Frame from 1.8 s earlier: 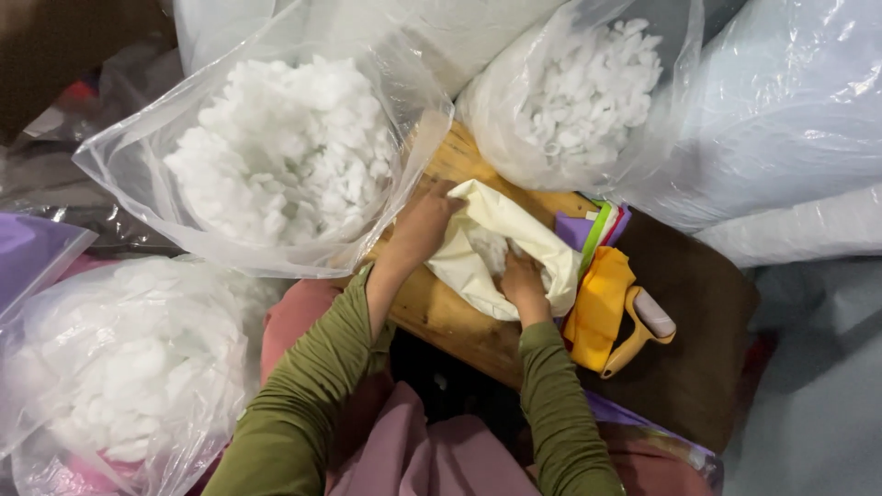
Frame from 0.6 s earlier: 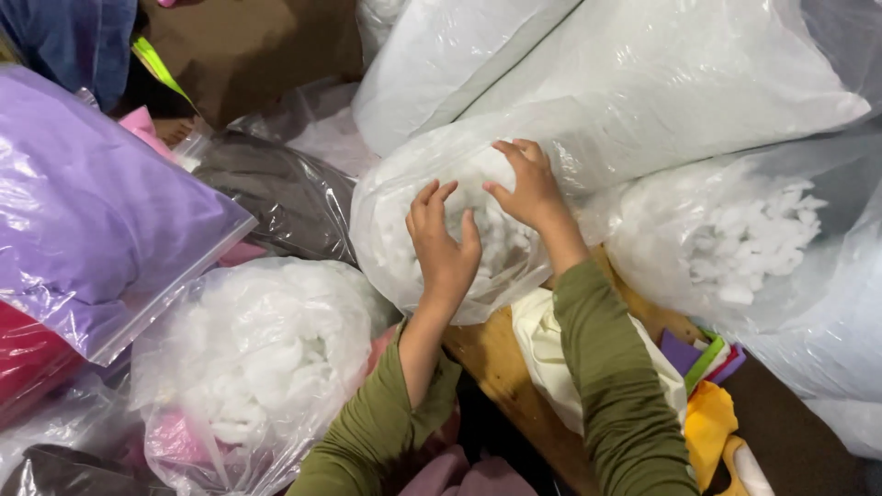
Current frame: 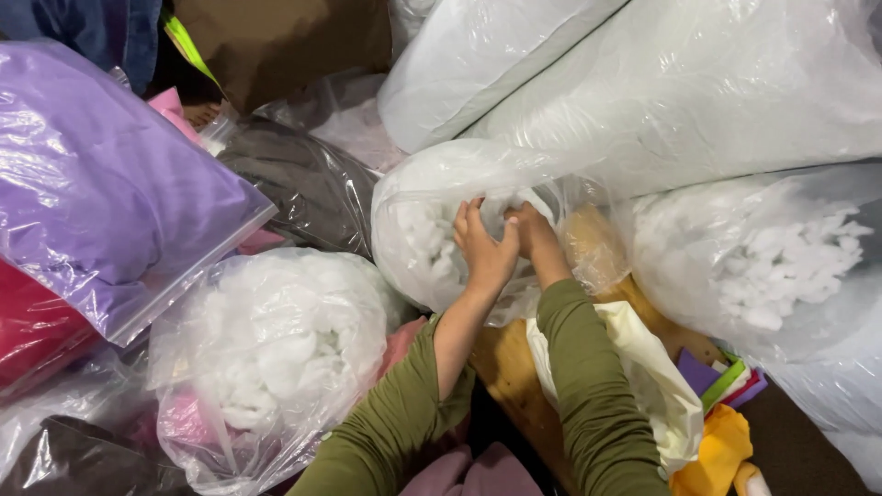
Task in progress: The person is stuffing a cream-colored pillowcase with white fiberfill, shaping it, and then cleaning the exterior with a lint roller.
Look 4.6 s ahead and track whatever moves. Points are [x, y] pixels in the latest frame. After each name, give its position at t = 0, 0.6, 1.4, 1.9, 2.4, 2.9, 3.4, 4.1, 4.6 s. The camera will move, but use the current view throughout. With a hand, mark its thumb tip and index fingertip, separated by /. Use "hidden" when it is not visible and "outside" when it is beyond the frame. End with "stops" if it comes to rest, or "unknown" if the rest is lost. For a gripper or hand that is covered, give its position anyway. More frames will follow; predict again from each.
clump of white fiberfill: hidden [621, 241] [628, 376] [637, 398] [659, 361] [670, 360] [647, 314] [678, 351] [655, 349]
left hand: [516, 222]/[483, 199] [533, 279]/[512, 232] [599, 368]/[632, 357] [597, 382]/[615, 373] [632, 361]/[659, 341] [676, 370]/[676, 351] [676, 348]/[674, 317] [677, 369]/[719, 355] [646, 354]/[677, 336]
right hand: [506, 233]/[507, 221] [595, 298]/[603, 284] [609, 400]/[625, 392] [661, 409]/[681, 380] [696, 406]/[703, 382] [683, 398]/[683, 391] [666, 377]/[671, 373] [673, 385]/[674, 375] [652, 386]/[659, 362]

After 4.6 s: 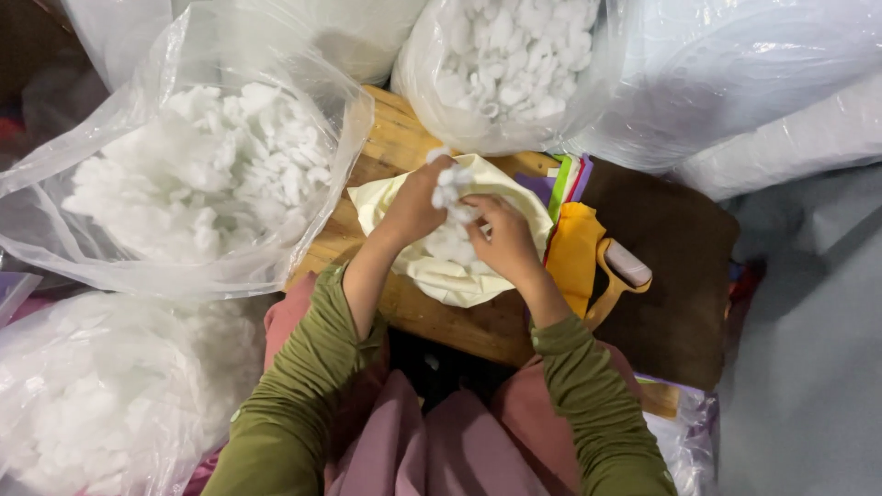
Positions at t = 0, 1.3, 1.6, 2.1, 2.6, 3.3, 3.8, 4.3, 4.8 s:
cream pillowcase: [448, 241] [461, 236] [461, 228] [455, 230] [455, 229] [475, 218] [472, 221] [469, 222] [470, 215]
clump of white fiberfill: [452, 190] [474, 232] hidden hidden hidden hidden hidden hidden hidden
left hand: [444, 200]/[459, 167] [460, 236]/[468, 194] [399, 133]/[395, 111] [384, 136]/[383, 138] [495, 212]/[501, 211] [389, 164]/[382, 144] [408, 142]/[386, 111] [426, 212]/[404, 163] [384, 143]/[385, 117]
right hand: [470, 224]/[464, 200] [500, 241]/[497, 214] [540, 223]/[541, 203] [532, 245]/[525, 232] [537, 253]/[540, 214] [579, 212]/[590, 182] [548, 222]/[553, 209] [545, 195]/[524, 206] [570, 212]/[574, 194]

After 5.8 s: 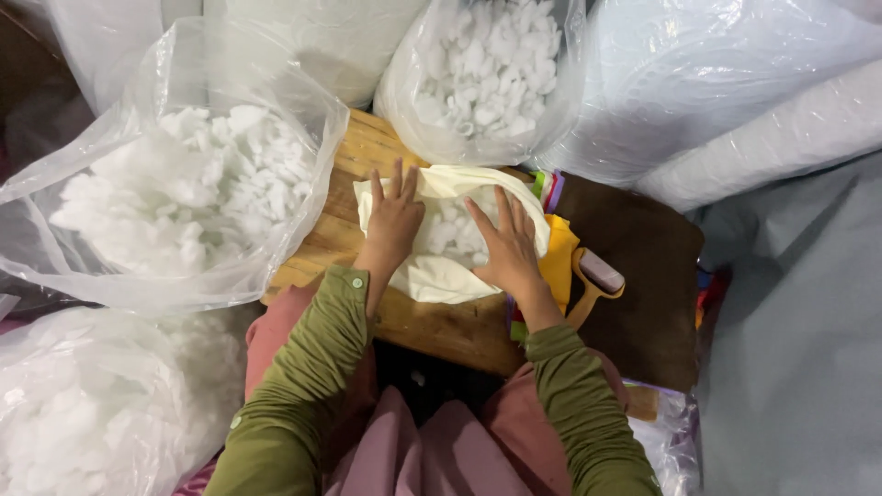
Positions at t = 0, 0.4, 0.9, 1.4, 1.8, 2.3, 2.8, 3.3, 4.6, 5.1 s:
cream pillowcase: [449, 231] [467, 235] [437, 240] [435, 239] [431, 247] stops
large clump of white fiberfill: hidden hidden hidden hidden hidden hidden hidden [231, 152] [466, 193] [408, 182]
left hand: [408, 227]/[418, 210] [447, 264]/[446, 207] [407, 235]/[415, 184] [410, 230]/[414, 226] [412, 226]/[411, 214] [162, 158]/[143, 148] [63, 153]/[23, 138] [122, 145]/[98, 130] [470, 219]/[456, 179] [408, 195]/[400, 159]
right hand: [476, 267]/[469, 203] [443, 254]/[443, 224] [462, 251]/[459, 244] [469, 257]/[469, 251] [433, 271]/[437, 247] [260, 209]/[248, 198] [168, 221]/[163, 193] [214, 223]/[214, 210] [448, 250]/[469, 186] [465, 262]/[444, 232]

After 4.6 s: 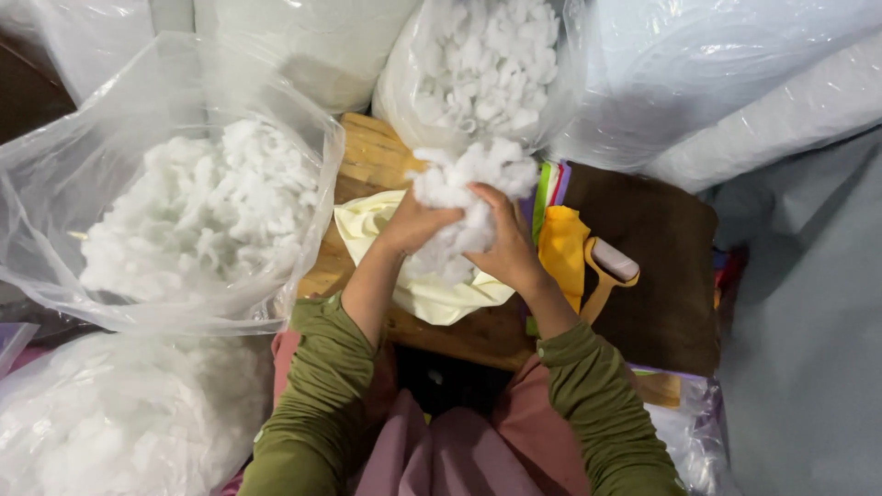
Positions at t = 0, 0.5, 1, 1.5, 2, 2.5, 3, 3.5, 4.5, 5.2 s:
cream pillowcase: [434, 265] [434, 265] [434, 265] [434, 265] [434, 265] [434, 265] [434, 265] [434, 265] [444, 245] [447, 247]
large clump of white fiberfill: [469, 190] [409, 183] [419, 191] [445, 203] [450, 204] [440, 200] [430, 179] [435, 185] [455, 234] [452, 203]
left hand: [475, 216]/[458, 177] [410, 196]/[400, 161] [418, 205]/[405, 166] [434, 213]/[440, 185] [441, 203]/[448, 175] [446, 208]/[452, 174] [435, 179]/[437, 155] [457, 176]/[434, 159] [419, 228]/[436, 202] [453, 200]/[468, 184]
right hand: [454, 249]/[471, 184] [472, 259]/[448, 230] [459, 273]/[446, 241] [490, 230]/[485, 197] [482, 228]/[483, 223] [455, 255]/[460, 248] [469, 239]/[464, 219] [491, 235]/[492, 228] [509, 237]/[501, 210] [482, 216]/[474, 220]

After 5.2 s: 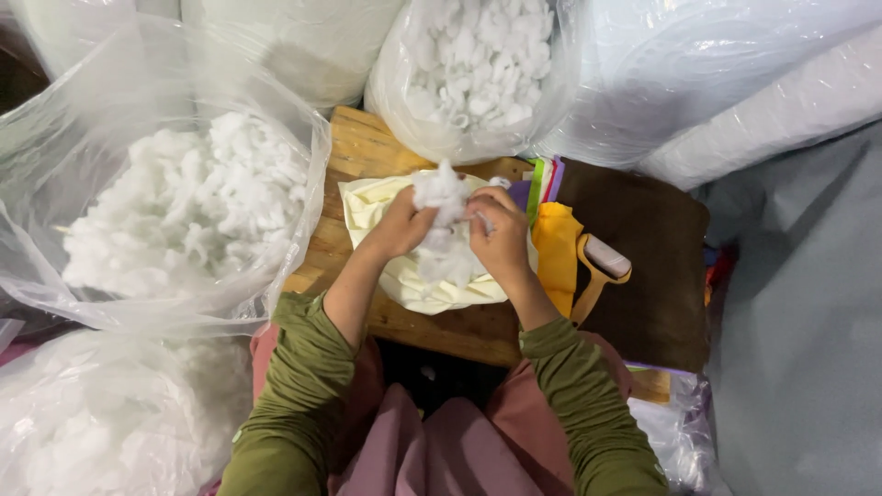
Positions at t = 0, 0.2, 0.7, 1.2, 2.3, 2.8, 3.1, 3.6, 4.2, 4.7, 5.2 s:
cream pillowcase: [438, 248] [438, 248] [438, 248] [438, 248] [438, 248] [438, 242] [438, 247] [446, 242] [460, 236] [453, 232] [454, 247]
large clump of white fiberfill: [444, 200] [392, 174] [438, 220] [399, 186] [393, 174] [449, 228] hidden hidden hidden hidden hidden
left hand: [444, 197]/[461, 180] [397, 179]/[414, 163] [437, 227]/[465, 186] [383, 193]/[407, 163] [385, 179]/[400, 149] [419, 221]/[436, 201] [389, 226]/[396, 213] [360, 188]/[371, 176] [371, 192]/[359, 152] [362, 173]/[350, 147] [347, 202]/[384, 198]
right hand: [475, 213]/[467, 217] [484, 214]/[478, 217] [440, 225]/[443, 207] [430, 253]/[420, 237] [429, 245]/[417, 231] [526, 233]/[536, 211] [496, 270]/[517, 227] [518, 248]/[527, 214] [560, 233]/[567, 189] [552, 240]/[548, 205] [557, 231]/[547, 242]

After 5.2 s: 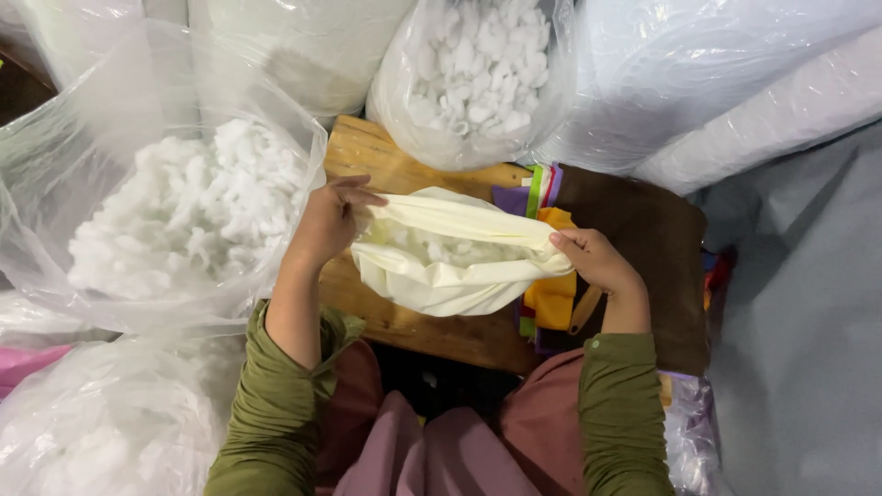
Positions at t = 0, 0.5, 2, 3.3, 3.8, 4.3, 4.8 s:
cream pillowcase: [455, 252] [438, 252] [439, 253] [446, 249] [441, 259] [444, 251] [436, 248]
left hand: [349, 208]/[386, 204] [418, 249]/[431, 227] [429, 294]/[423, 285] [427, 220]/[427, 212] [461, 264]/[469, 247] [431, 271]/[451, 225] [441, 228]/[452, 201]
right hand: [557, 236]/[547, 247] [459, 272]/[457, 246] [450, 292]/[438, 278] [472, 250]/[479, 199] [463, 271]/[458, 253] [470, 258]/[474, 210] [455, 285]/[439, 265]

